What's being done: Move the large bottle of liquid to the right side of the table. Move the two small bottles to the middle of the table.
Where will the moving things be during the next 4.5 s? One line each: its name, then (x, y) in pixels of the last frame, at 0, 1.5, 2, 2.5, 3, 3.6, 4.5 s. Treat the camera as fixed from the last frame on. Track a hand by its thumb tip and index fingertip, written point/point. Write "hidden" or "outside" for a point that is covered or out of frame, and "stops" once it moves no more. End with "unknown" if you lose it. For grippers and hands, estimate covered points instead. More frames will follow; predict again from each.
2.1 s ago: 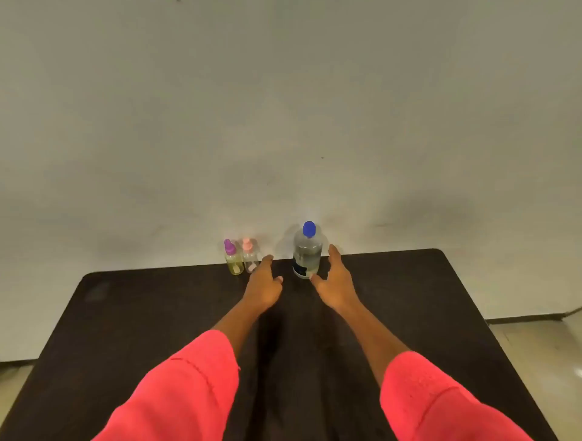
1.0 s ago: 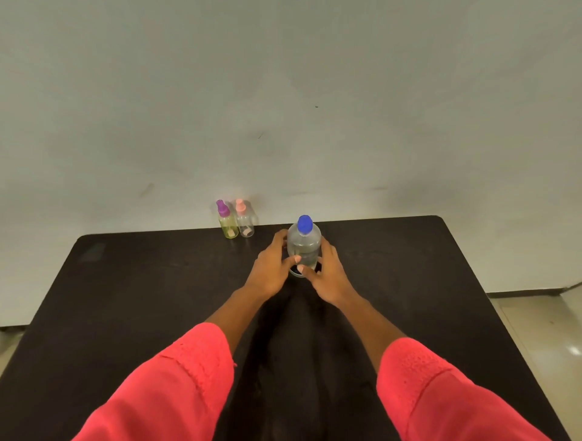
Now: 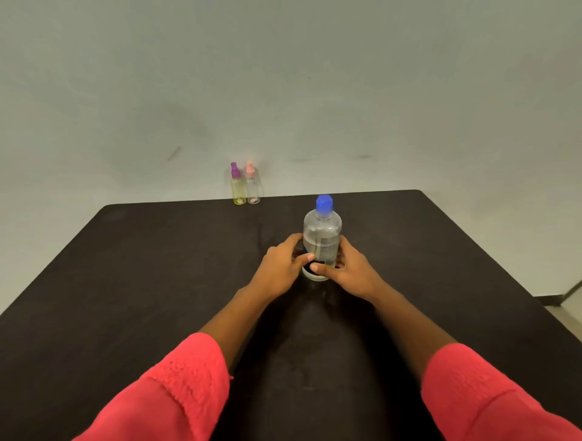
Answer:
large clear bottle with blue label: (322, 240) (355, 271) (352, 265) stops
small clear bottle: (253, 190) (253, 190) (253, 190) (253, 190) (253, 190) (253, 192) (260, 260)
small yellow bottle: (238, 191) (238, 191) (238, 191) (238, 191) (238, 191) (240, 191) (240, 265)
pink spray cap: (250, 170) (250, 170) (250, 170) (250, 170) (250, 170) (251, 173) (259, 234)
purple spray cap: (236, 170) (236, 170) (236, 170) (236, 170) (236, 170) (237, 174) (236, 240)
blue bottle cap: (325, 204) (361, 229) stops
left hand: (312, 252)/(310, 235) (348, 284)/(338, 260) (270, 257)/(261, 238) (243, 233)/(221, 217) (244, 204)/(225, 189) (243, 200)/(236, 189) (246, 276)/(243, 256)
right hand: (309, 267)/(320, 239) (338, 301)/(351, 265) (309, 274)/(337, 218) (261, 235)/(277, 219) (257, 206)/(268, 191) (250, 199)/(257, 190) (258, 268)/(259, 253)

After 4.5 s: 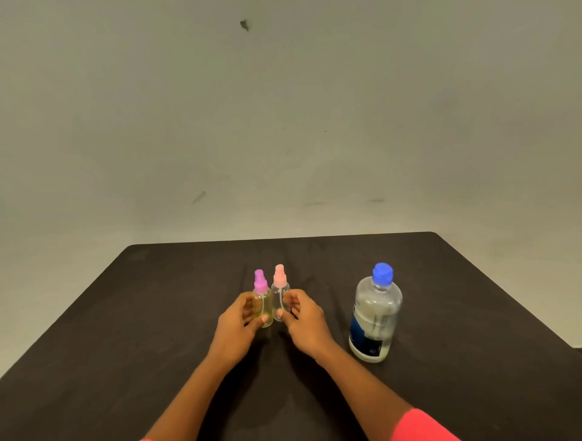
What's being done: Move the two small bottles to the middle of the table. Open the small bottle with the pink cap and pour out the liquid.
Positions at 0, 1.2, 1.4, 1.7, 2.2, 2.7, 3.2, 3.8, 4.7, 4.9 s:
small clear bottle: (281, 303) (290, 346) (289, 345) (290, 349) (298, 334) (302, 308) (297, 305) (291, 307) stops
small yellow bottle: (263, 307) (260, 345) stops
pink spray cap: (280, 276) (289, 314) (288, 314) (288, 314) (308, 297) (331, 273) (327, 289) (323, 296) (328, 298) (329, 295)
purple spray cap: (260, 282) (258, 324) (258, 323) (263, 336) stops
left hand: (267, 319)/(265, 298) (261, 359)/(264, 328) (263, 363)/(250, 319) (238, 358)/(222, 310) (301, 342)/(271, 300) (311, 319)/(293, 284) (303, 323)/(288, 286) (292, 328)/(283, 292) stops
right hand: (279, 312)/(279, 295) (283, 354)/(292, 336) (281, 353)/(297, 316) (283, 312)/(291, 275) (295, 308)/(301, 301) (312, 282)/(322, 271) (320, 269)/(325, 274) (314, 281)/(317, 278) (313, 287)/(312, 280) (314, 303)/(308, 292)

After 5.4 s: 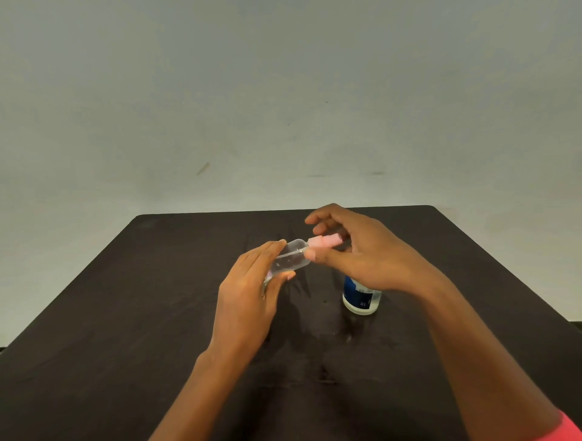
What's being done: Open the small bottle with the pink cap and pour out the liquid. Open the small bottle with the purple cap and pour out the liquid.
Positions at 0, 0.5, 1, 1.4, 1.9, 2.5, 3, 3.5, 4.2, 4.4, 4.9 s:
small clear bottle: (289, 257) (293, 257) (294, 260) (291, 256) (281, 247) (302, 256) (314, 288) (306, 292) stops
small yellow bottle: (261, 296) (261, 296) (261, 296) (261, 296) (261, 296) (261, 296) (261, 296) (262, 289) (262, 279) (260, 263) (272, 260)
pink spray cap: (325, 242) (331, 240) (336, 242) (367, 226) (427, 251) (424, 289) (432, 292) stops
purple spray cap: (260, 268) (260, 268) (260, 268) (260, 268) (260, 268) (260, 268) (260, 268) (260, 268) (265, 254) (286, 237) (307, 240)
left hand: (288, 277)/(281, 244) (293, 276)/(285, 243) (293, 279)/(286, 247) (292, 272)/(280, 239) (284, 264)/(272, 236) (307, 270)/(299, 245) (322, 299)/(309, 280) (294, 292)/(279, 266) (277, 280)/(260, 260) (279, 267)/(266, 242) (286, 269)/(275, 236)
right hand: (306, 246)/(306, 227) (310, 235)/(315, 244) (315, 259)/(313, 246) (345, 243)/(343, 223) (412, 244)/(426, 246) (408, 289)/(426, 288) (409, 243)/(425, 230) (383, 203)/(398, 180) (281, 245)/(289, 223) (271, 244)/(284, 239) (293, 254)/(288, 242)

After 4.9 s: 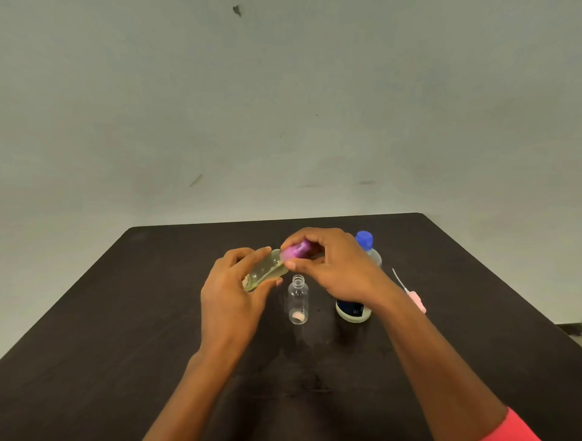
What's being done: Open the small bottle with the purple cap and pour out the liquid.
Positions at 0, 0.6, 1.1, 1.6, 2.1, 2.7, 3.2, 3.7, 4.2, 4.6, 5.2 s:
small yellow bottle: (265, 270) (268, 271) (272, 269) (274, 268) stops
purple spray cap: (296, 251) (305, 256) (308, 253) (302, 263) (301, 264) (309, 259) (318, 254) (319, 259) (316, 258) (312, 259) (322, 256)
left hand: (279, 279)/(267, 246) (279, 283)/(271, 250) (280, 281)/(272, 249) (280, 284)/(275, 250) (279, 285)/(276, 252) (280, 283)/(274, 252) (283, 281)/(277, 250) stops
right hand: (285, 263)/(280, 252) (287, 267)/(287, 250) (286, 257)/(292, 251) (291, 249)/(296, 258) (291, 249)/(296, 264) (291, 271)/(288, 247) (289, 251)/(295, 257) (294, 255)/(298, 264) (291, 268)/(293, 248) (289, 267)/(290, 252) (293, 254)/(298, 259)

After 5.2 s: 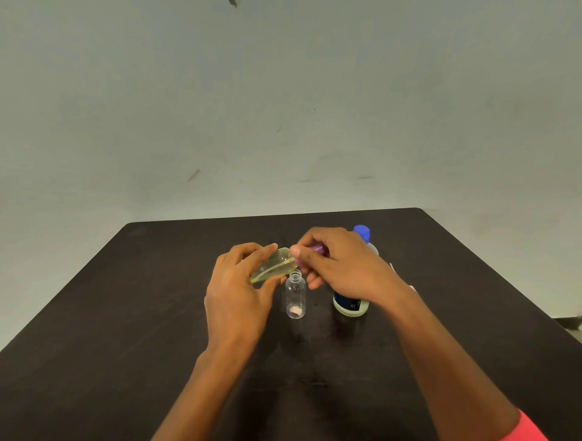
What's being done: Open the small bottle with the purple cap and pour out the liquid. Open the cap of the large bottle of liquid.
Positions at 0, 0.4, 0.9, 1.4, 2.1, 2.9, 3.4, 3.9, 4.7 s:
large clear bottle with blue label: (350, 304) (350, 304) (350, 304) (350, 304) (350, 304) (350, 304) (356, 271) (339, 257) (288, 262)
small yellow bottle: (273, 266) (264, 260) (243, 267) (219, 292) (206, 294) stops
purple spray cap: (315, 250) (339, 229) (411, 262) (389, 290) (392, 300) stops
blue bottle cap: (362, 233) (362, 233) (362, 233) (362, 233) (362, 233) (362, 233) (362, 235) (355, 208) (313, 221)
left hand: (281, 278)/(273, 245) (274, 268)/(261, 241) (254, 270)/(237, 252) (233, 294)/(216, 286) (227, 291)/(191, 279) (367, 288)/(313, 217) (377, 280)/(350, 257) (371, 262)/(331, 222) (315, 278)/(275, 223)
right hand: (288, 249)/(293, 254) (323, 238)/(316, 226) (396, 260)/(405, 258) (385, 289)/(393, 283) (381, 275)/(391, 265) (347, 241)/(354, 224) (353, 243)/(353, 230) (331, 218)/(337, 198) (293, 232)/(289, 212)

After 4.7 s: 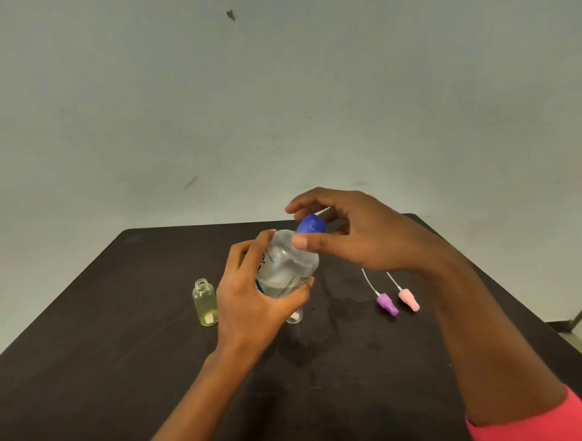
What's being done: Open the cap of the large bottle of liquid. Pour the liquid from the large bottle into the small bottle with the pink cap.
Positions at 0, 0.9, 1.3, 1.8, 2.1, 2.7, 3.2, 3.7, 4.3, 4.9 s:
large clear bottle with blue label: (286, 266) (284, 270) (285, 271) (293, 269) (299, 268) (326, 270) (350, 287) (347, 284) (345, 290) (333, 288)
small clear bottle: (296, 316) (296, 316) (296, 316) (296, 316) (296, 316) (296, 316) (296, 316) (296, 316) (296, 316) (269, 290)
blue bottle cap: (311, 225) (310, 232) (309, 235) (321, 227) (338, 226) (388, 266) (383, 279) stops
left hand: (313, 281)/(273, 228) (308, 284)/(273, 234) (308, 286)/(274, 237) (316, 285)/(281, 233) (324, 286)/(289, 235) (359, 281)/(322, 237) (377, 296)/(350, 265) (378, 292)/(324, 248) (307, 310)/(283, 280) (279, 304)/(269, 278)
right hand: (292, 236)/(287, 218) (288, 244)/(290, 225) (293, 252)/(288, 229) (298, 231)/(303, 233) (330, 241)/(319, 226) (387, 269)/(393, 255) (381, 280)/(387, 259) (369, 247)/(369, 237) (338, 276)/(349, 252) (314, 294)/(334, 259)

